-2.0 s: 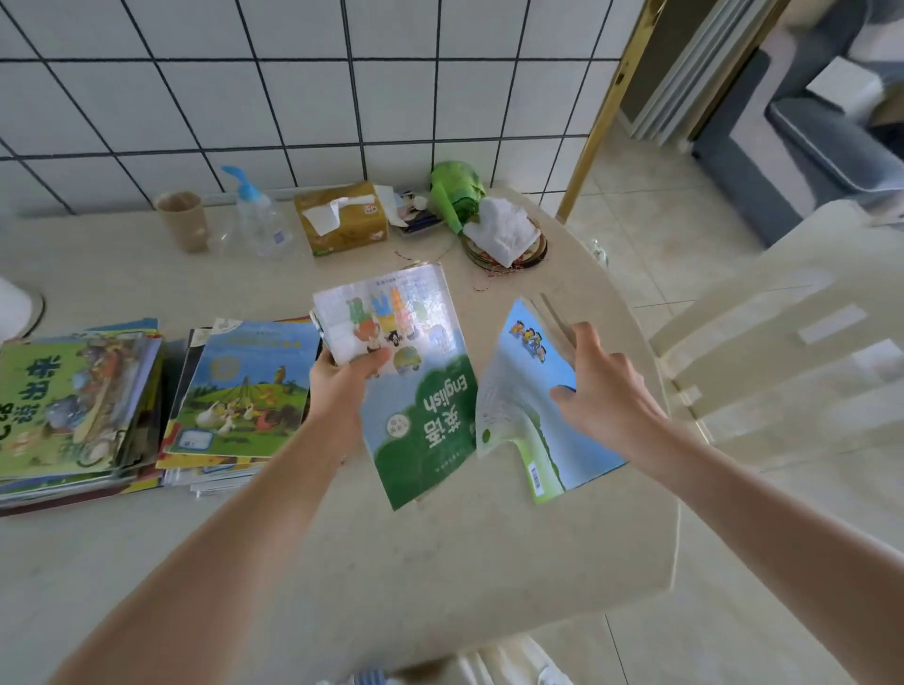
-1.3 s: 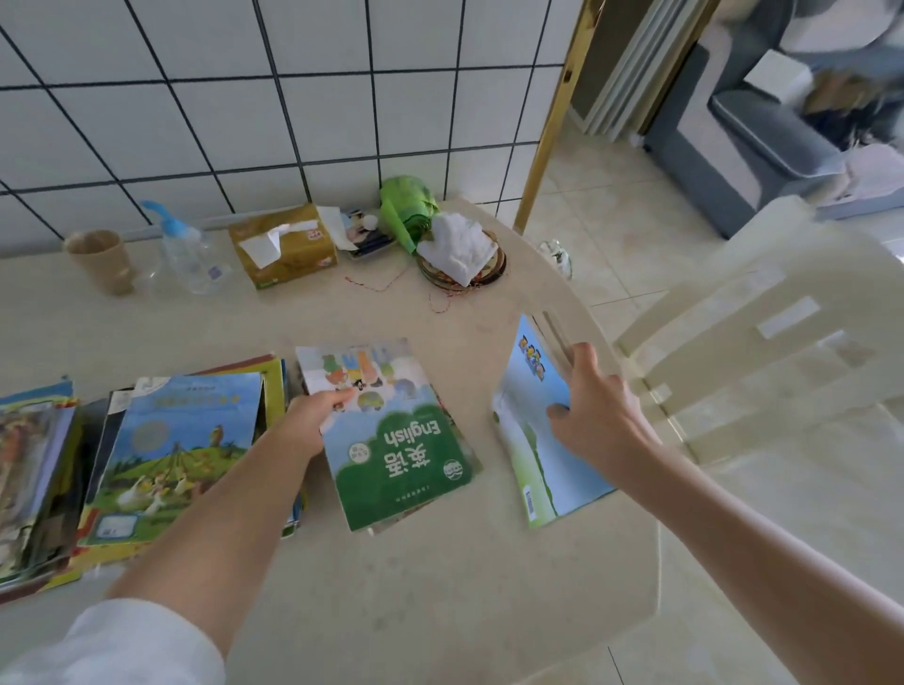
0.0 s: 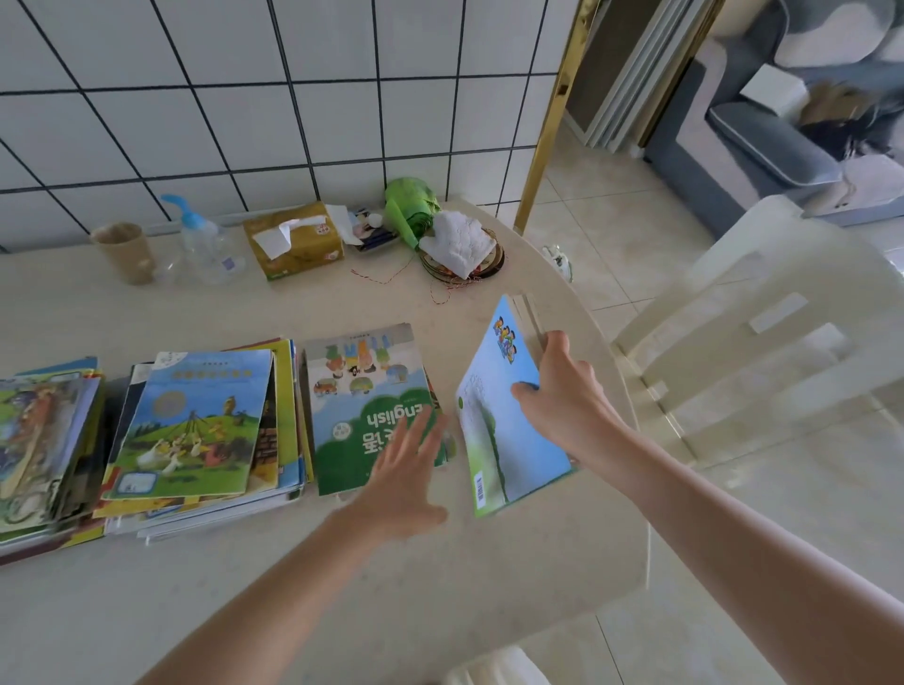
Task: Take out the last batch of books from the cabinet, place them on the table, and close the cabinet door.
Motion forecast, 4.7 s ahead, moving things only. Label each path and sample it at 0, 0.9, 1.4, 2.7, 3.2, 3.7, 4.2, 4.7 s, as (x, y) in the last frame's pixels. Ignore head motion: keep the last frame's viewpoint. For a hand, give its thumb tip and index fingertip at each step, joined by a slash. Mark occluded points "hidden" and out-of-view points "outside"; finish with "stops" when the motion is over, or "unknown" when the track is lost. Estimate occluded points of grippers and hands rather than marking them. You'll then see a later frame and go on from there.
stack of textbooks with orange front and blue back covers: (511, 407) (499, 438) (478, 443) (415, 460) (392, 393) (386, 396) (381, 394) (370, 396)
left hand: (446, 510)/(447, 408) (461, 507)/(440, 532) (469, 507)/(452, 462) (380, 489)/(354, 450) (349, 386)/(329, 378) (361, 408)/(307, 363) (374, 385)/(318, 362) (330, 423)/(329, 410)
right hand: (525, 379)/(541, 363) (564, 421)/(572, 392) (513, 442)/(506, 395) (459, 480)/(462, 412) (426, 395)/(429, 363) (415, 394)/(410, 374) (418, 381)/(424, 356) (462, 403)/(465, 374)

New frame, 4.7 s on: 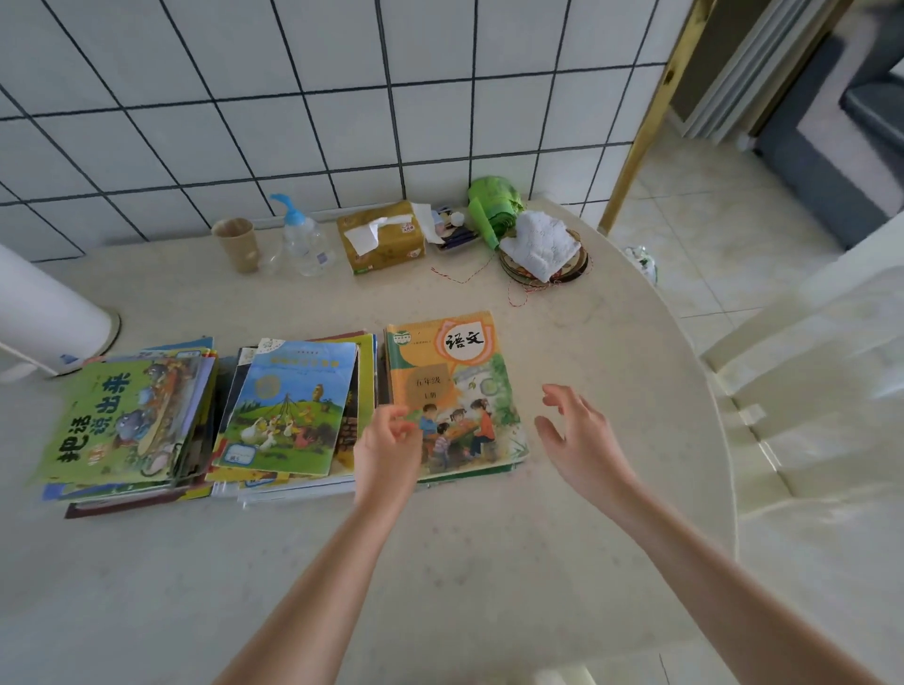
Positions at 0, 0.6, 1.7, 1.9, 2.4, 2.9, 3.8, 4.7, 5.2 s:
left hand: (409, 420)/(408, 407) (476, 642)/(491, 635) unknown
right hand: (541, 417)/(545, 386) outside unknown

